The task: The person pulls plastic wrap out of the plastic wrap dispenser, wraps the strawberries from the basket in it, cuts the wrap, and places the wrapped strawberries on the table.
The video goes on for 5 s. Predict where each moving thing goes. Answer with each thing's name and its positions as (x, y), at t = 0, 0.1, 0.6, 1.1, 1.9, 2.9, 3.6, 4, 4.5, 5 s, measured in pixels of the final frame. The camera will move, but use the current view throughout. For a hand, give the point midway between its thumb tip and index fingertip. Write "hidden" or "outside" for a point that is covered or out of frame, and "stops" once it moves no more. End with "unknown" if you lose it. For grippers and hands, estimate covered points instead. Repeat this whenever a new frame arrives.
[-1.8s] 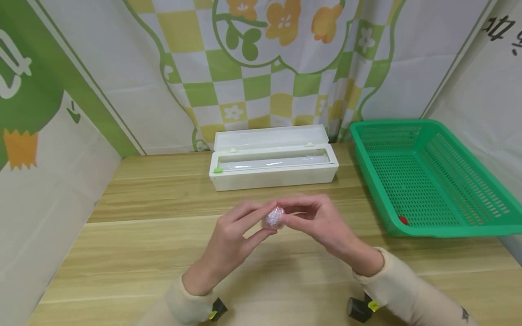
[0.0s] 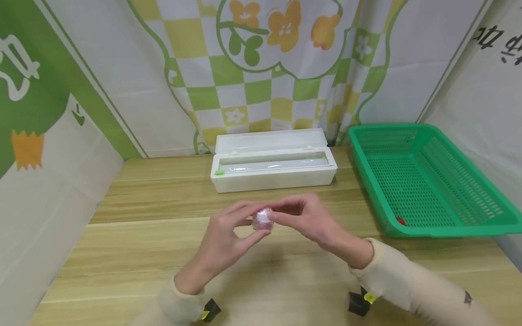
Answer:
plastic-wrapped strawberry: (263, 219) (261, 218) (200, 189) (149, 189) (149, 206) stops
left hand: (262, 218) (259, 216) (199, 190) (148, 184) (145, 199) (138, 193) (189, 154) (228, 158) (238, 163) (237, 165)
right hand: (259, 211) (260, 210) (295, 176) (318, 168) (318, 174) (318, 175) (313, 157) (310, 155) (312, 157) (303, 157)

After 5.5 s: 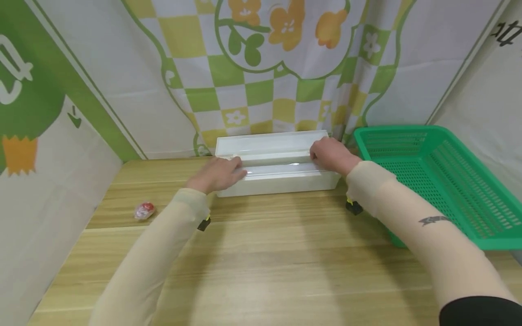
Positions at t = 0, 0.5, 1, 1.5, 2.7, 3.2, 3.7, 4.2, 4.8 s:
clear plastic wrap sheet: (278, 169) (279, 169) (277, 166) (276, 164) (273, 158) (271, 151) (270, 139) (270, 127) (269, 112)
left hand: (237, 170) (235, 175) (230, 165) (224, 169) (213, 153) (204, 140) (205, 122) (192, 99) (193, 61)
right hand: (310, 159) (312, 157) (310, 153) (309, 152) (308, 148) (310, 132) (312, 112) (316, 91) (321, 55)

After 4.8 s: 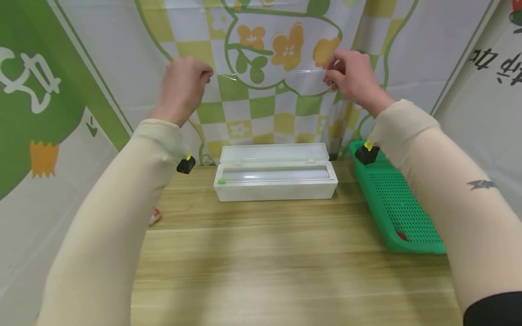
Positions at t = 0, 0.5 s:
clear plastic wrap sheet: (272, 123) (273, 109)
left hand: (206, 78) (201, 46)
right hand: (317, 75) (325, 48)

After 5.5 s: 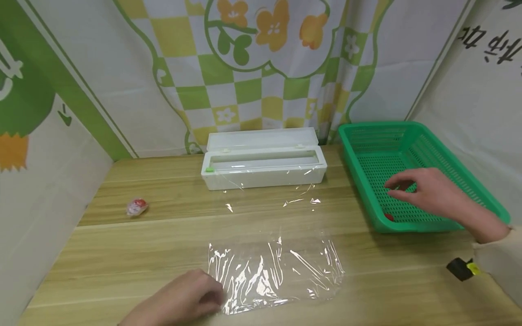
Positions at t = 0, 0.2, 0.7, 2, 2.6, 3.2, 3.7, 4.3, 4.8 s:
bright red strawberry: (389, 217) (389, 217) (390, 215) (384, 186) (338, 199) (289, 234) (275, 258) (273, 271) (274, 273)
right hand: (375, 194) (375, 203) (374, 216) (370, 188) (326, 201) (280, 235) (266, 258) (263, 271) (263, 272)

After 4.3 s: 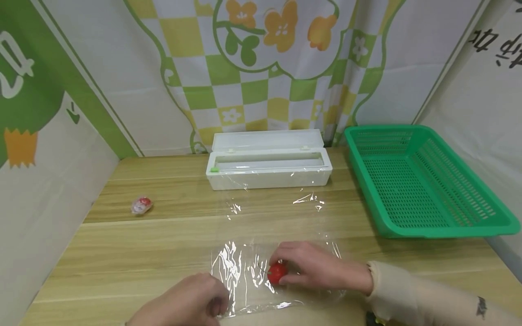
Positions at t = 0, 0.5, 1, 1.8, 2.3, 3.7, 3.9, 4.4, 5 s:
clear plastic wrap sheet: (273, 244) (273, 245) (273, 244) (272, 233) (272, 229) stops
left hand: (211, 314) (211, 315) (220, 308) (221, 277) (216, 271) (232, 262) (260, 277) (274, 277) (271, 274)
right hand: (267, 272) (267, 274) (265, 273) (268, 278) (266, 274) (268, 266) (268, 266) (270, 265) (300, 265)

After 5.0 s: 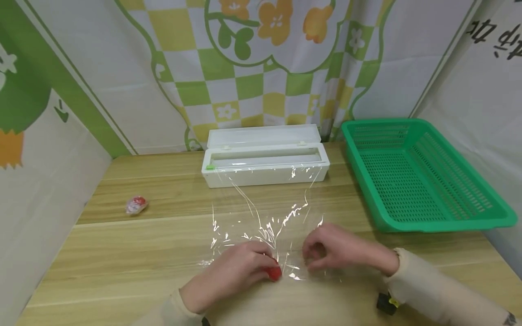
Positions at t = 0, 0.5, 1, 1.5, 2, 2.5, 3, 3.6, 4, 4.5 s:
bright red strawberry: (274, 272) (274, 271) (273, 268) (271, 263) (270, 261) (269, 256) (271, 249) (271, 243) (272, 240) (270, 234)
clear plastic wrap sheet: (269, 225) (269, 225) (269, 223) (269, 216) (269, 214) (268, 210) (268, 207) (268, 205) (268, 202) (268, 199)
left hand: (269, 272) (268, 271) (268, 266) (266, 258) (261, 247) (262, 252) (265, 248) (262, 241) (263, 239) (260, 233)
right hand: (298, 262) (306, 255) (302, 255) (270, 269) (263, 260) (263, 254) (266, 242) (265, 241) (267, 234) (264, 234)

